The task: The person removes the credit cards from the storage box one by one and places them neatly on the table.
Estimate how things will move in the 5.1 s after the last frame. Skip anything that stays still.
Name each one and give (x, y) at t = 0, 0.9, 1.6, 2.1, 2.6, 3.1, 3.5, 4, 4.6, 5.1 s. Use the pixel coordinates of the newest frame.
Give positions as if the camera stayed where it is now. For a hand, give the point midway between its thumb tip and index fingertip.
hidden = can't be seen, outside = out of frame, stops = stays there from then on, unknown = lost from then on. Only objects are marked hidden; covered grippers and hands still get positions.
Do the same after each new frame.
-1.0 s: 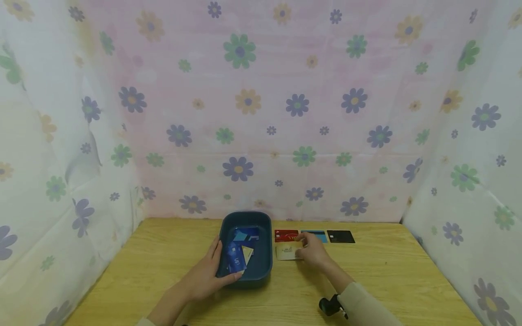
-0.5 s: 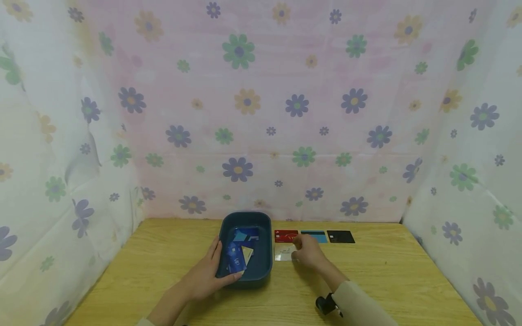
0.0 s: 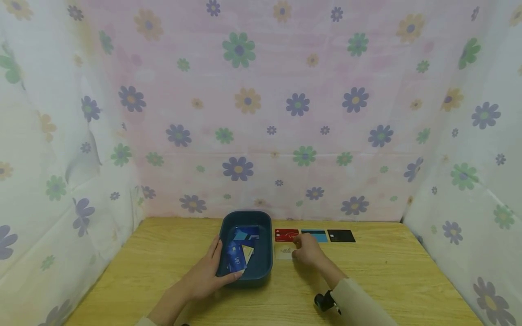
right hand: (288, 248) (288, 248) (283, 244) (274, 246) (264, 247) (254, 249) (240, 251) (232, 251) (232, 258) (232, 258)

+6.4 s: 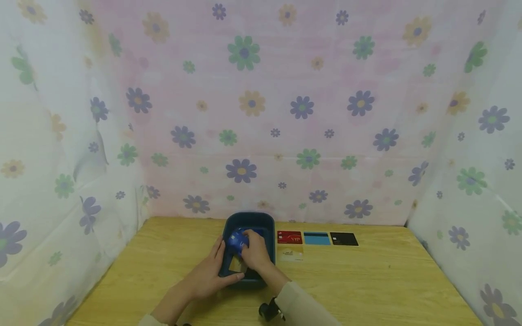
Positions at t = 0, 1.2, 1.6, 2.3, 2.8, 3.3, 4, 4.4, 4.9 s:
blue VIP card: (239, 242) (243, 241) (246, 242) (253, 242) (262, 241) (268, 242) (282, 240) (293, 241) (302, 242)
right hand: (237, 240) (242, 238) (245, 239) (252, 237) (260, 236) (268, 236) (280, 236) (291, 236) (301, 238)

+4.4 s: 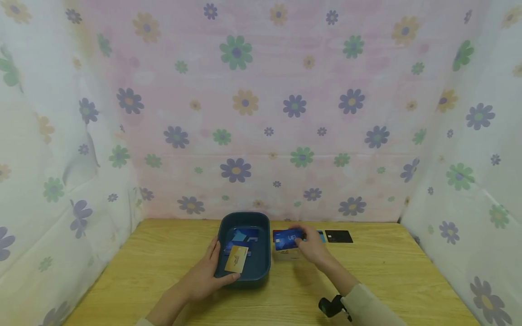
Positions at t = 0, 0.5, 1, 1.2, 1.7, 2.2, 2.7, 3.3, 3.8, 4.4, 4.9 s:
blue VIP card: (288, 239) (297, 240) (304, 242) (308, 243) (316, 248) stops
right hand: (287, 234) (296, 236) (305, 238) (308, 239) (316, 243) (315, 247) stops

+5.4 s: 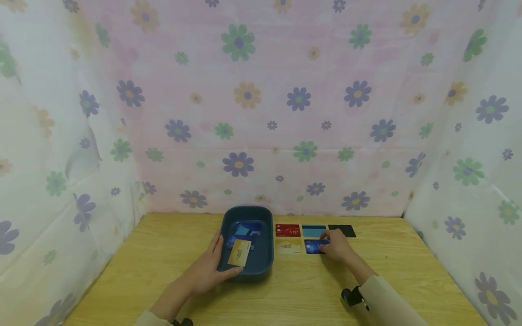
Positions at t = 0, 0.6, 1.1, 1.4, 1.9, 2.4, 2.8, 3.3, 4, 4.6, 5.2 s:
right hand: (314, 244) (313, 240) (307, 240) (301, 240) (288, 241) (274, 242) (260, 243) (245, 243) (234, 242) (233, 245) (232, 252)

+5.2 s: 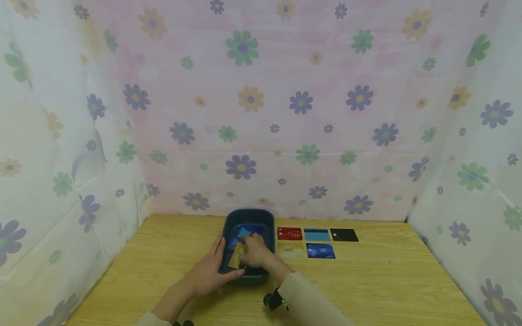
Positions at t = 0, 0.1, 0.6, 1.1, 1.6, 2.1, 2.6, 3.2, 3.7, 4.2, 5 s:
gold card: (237, 256) (237, 256) (237, 259) (237, 259) (238, 259) (240, 259) (244, 256) (250, 252) (258, 248) (266, 243) (275, 241)
right hand: (234, 255) (234, 256) (236, 257) (235, 253) (233, 251) (239, 251) (245, 245) (251, 242) (258, 239) (269, 235) (275, 238)

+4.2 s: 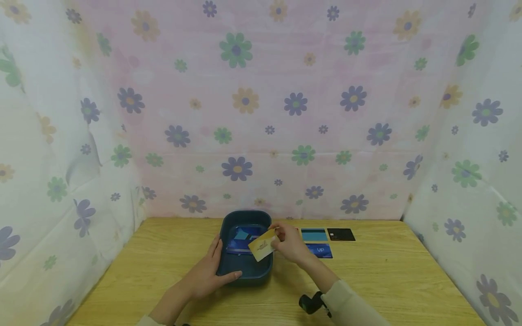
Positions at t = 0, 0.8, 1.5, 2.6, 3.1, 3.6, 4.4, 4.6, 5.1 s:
gold card: (263, 244) (272, 242) (292, 241) (335, 244) (346, 245) (349, 248) stops
right hand: (266, 236) (272, 239) (293, 236) (335, 240) (346, 241) (349, 243) (342, 245) stops

